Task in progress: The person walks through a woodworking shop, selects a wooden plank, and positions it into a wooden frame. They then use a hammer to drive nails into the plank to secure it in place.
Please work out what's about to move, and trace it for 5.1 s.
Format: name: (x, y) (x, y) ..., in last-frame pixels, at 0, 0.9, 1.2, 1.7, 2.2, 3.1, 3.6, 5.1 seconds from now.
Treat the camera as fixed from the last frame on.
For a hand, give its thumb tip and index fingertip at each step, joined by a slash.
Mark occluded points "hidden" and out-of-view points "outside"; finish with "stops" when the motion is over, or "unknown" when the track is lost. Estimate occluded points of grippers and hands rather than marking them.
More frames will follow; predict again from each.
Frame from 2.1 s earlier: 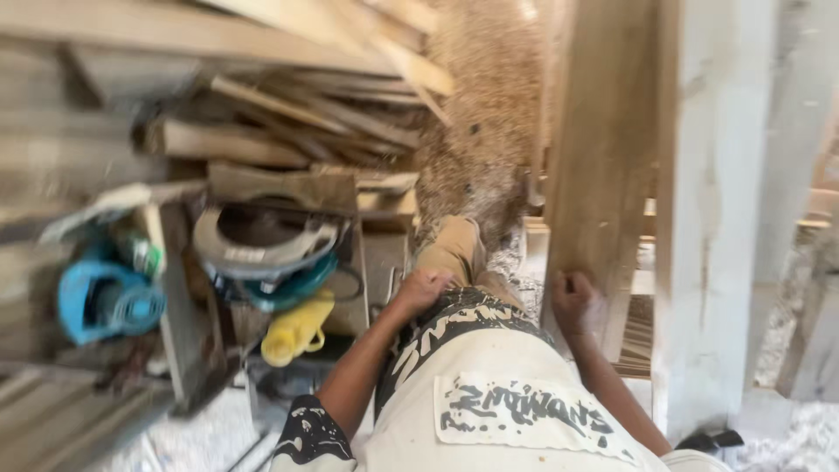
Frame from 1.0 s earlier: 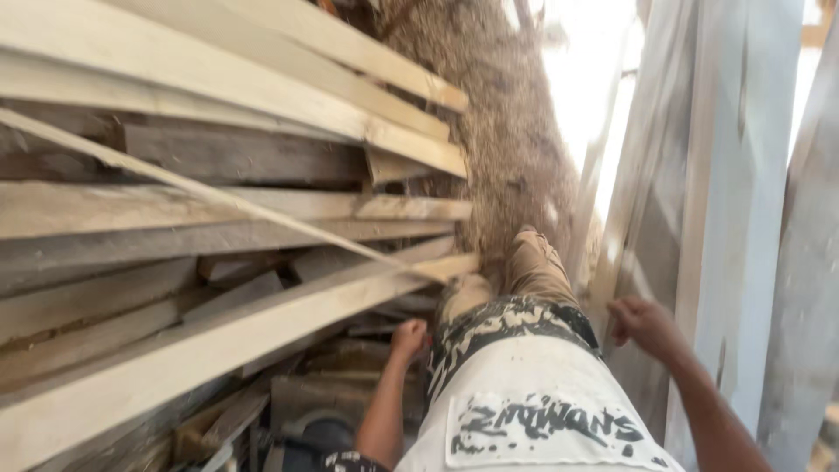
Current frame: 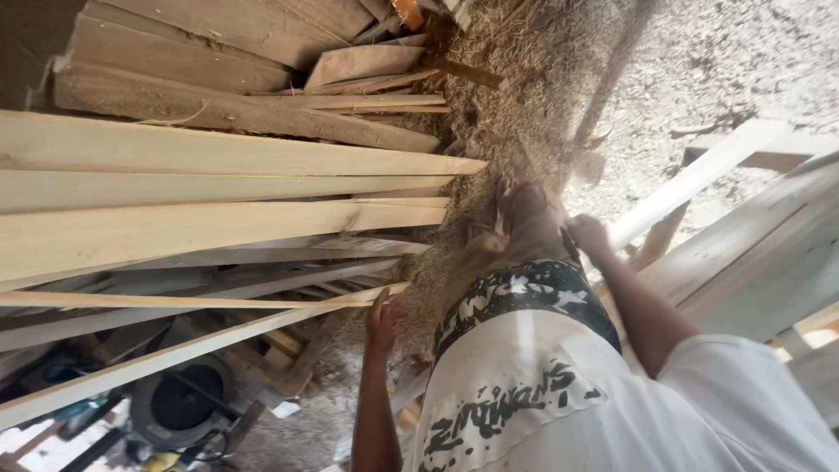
long narrow wooden strip with nails: hidden hidden hidden hidden hidden hidden (402, 51) outside
left hand: (393, 299)/(390, 280) (511, 303)/(494, 281) (534, 321)/(527, 317) (525, 296)/(520, 289) (497, 333)/(496, 331) (521, 331)/(520, 327) (531, 280)/(528, 275) (433, 402)/(428, 376)
right hand: (567, 202)/(569, 210) (592, 104)/(589, 103) (555, 128)/(564, 120) (384, 82)/(389, 82) (228, 71)/(226, 69) (288, 45)/(277, 41) outside outside

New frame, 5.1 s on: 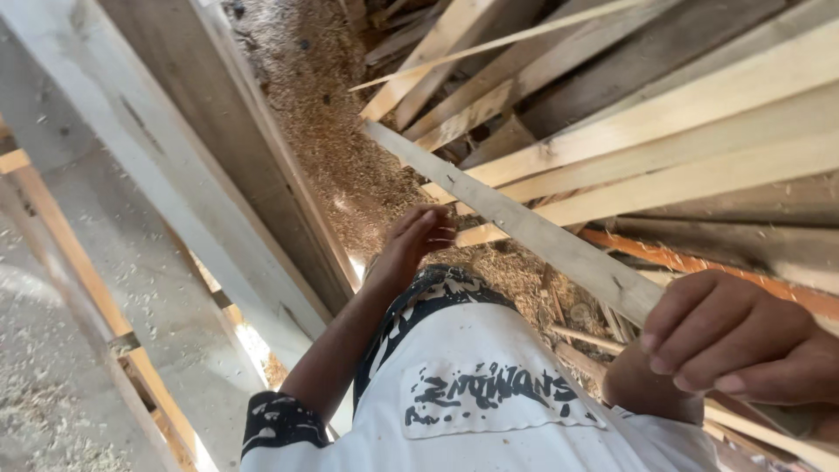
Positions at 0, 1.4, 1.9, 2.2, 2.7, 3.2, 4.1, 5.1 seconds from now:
long narrow wooden strip with nails: (537, 236) outside outside outside outside outside outside outside
left hand: (432, 215)/(448, 213) outside outside outside outside outside outside outside
right hand: (836, 421)/(729, 394) outside outside outside outside outside outside outside

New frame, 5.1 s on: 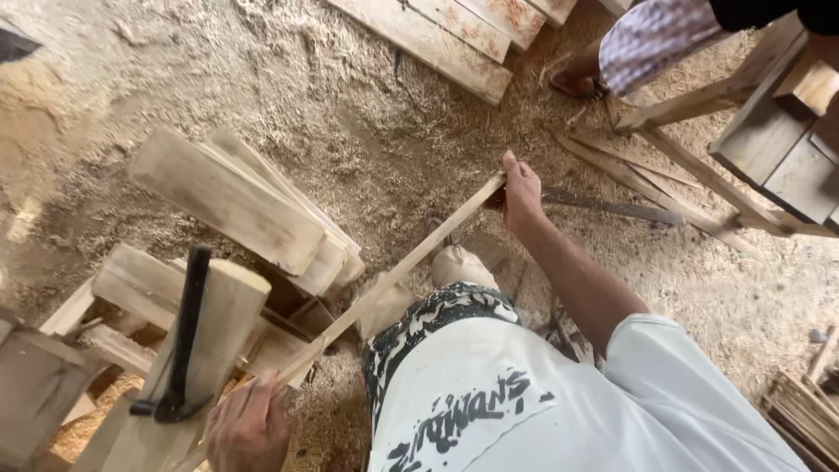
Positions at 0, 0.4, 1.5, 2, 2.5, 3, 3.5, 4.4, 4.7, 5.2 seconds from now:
long narrow wooden strip with nails: (361, 308) (350, 245) (232, 76) outside (20, 1) outside outside outside outside outside
left hand: (277, 387)/(270, 371) (244, 341)/(236, 318) (159, 123)/(166, 143) (67, 80)/(103, 105) (44, 103)/(56, 90) (16, 139)/(25, 121) outside outside outside outside
right hand: (514, 154)/(501, 169) (500, 103)/(491, 114) outside outside outside outside outside outside outside outside

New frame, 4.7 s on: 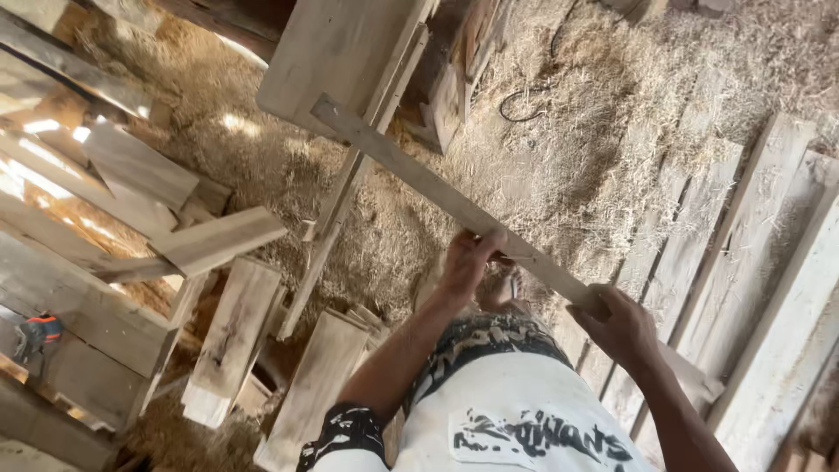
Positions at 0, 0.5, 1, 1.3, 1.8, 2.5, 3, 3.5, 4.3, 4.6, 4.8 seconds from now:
long narrow wooden strip with nails: (511, 245) (454, 154) (362, 90) (355, 108) (545, 67) (599, 173) (589, 173) (610, 153) (577, 126) (564, 119) (566, 118)
wide wooden board with attached edge strip: (343, 55) (343, 55) (343, 55) (343, 55) (343, 55) (350, 65) (346, 72) stops
left hand: (501, 235)/(506, 238) (436, 139)/(440, 143) (354, 71)/(353, 77) (350, 129)/(354, 124) (308, 244)/(327, 239) (283, 269)/(307, 257) (289, 274)/(307, 264) (289, 272)/(310, 260) stops
right hand: (576, 314)/(587, 301) (554, 209)/(565, 191) (577, 168)/(581, 169) (570, 185)/(573, 174) (673, 167)/(681, 153) (758, 250)/(769, 232) (755, 247)/(749, 243) (776, 189)/(796, 193) (722, 152)/(743, 132) (697, 152)/(709, 125) (703, 150)/(709, 120)

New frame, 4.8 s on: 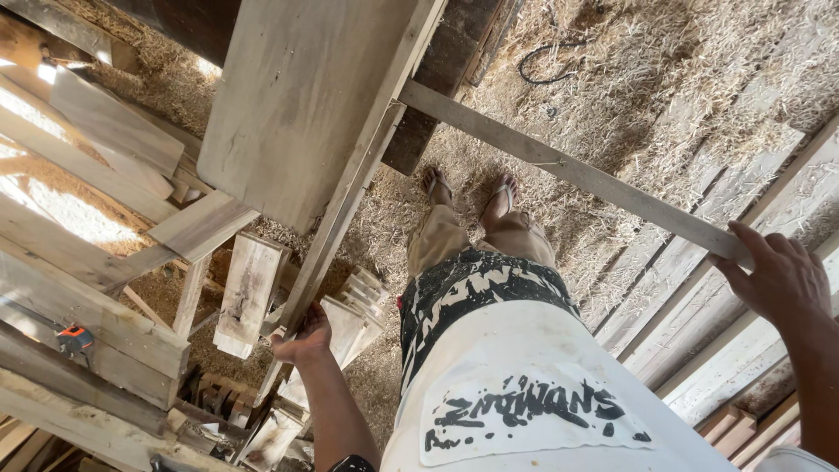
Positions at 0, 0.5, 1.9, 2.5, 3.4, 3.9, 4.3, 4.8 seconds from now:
long narrow wooden strip with nails: (574, 170) (560, 177) (447, 101) (434, 95) (435, 97) (436, 98) (423, 81) (434, 73)
wide wooden board with attached edge strip: (312, 92) (308, 91) (310, 86) (314, 63) (317, 48) (312, 44) (291, 24) (294, 4)
right hand: (710, 258)/(731, 219) (690, 278)/(705, 260) (516, 167)/(540, 156) (466, 134)/(474, 112) (473, 150)/(475, 106) (468, 133)/(471, 116) (433, 107)/(440, 82) (445, 108)/(450, 71)

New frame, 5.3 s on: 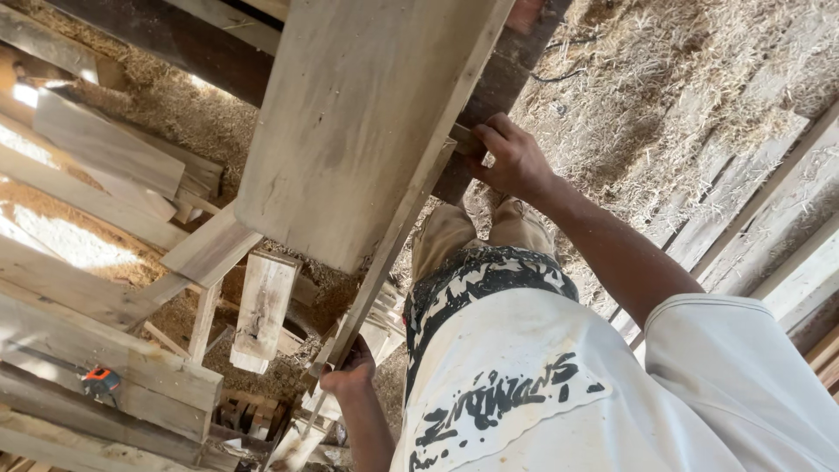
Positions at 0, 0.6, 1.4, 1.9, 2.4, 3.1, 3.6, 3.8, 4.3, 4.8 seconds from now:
long narrow wooden strip with nails: (464, 139) (466, 126) (458, 129) outside outside outside outside outside outside outside
wide wooden board with attached edge strip: (361, 115) (355, 110) (347, 94) (367, 93) (360, 81) (370, 82) (366, 69) stops
left hand: (323, 365)/(337, 340) (324, 354)/(334, 330) (328, 338)/(337, 309) (326, 342)/(339, 313) (315, 338)/(330, 308) (345, 335)/(378, 348) (251, 107)/(259, 120) (244, 35)/(243, 51) outside/(236, 2) (255, 11)/(260, 19)
right hand: (460, 156)/(469, 132) (466, 138)/(474, 112) (457, 146)/(469, 115) (459, 115)/(452, 53) (454, 107)/(450, 34) (473, 96)/(465, 40) (467, 100)/(462, 42) (466, 90)/(457, 40) (475, 98)/(469, 32) (483, 86)/(479, 50)

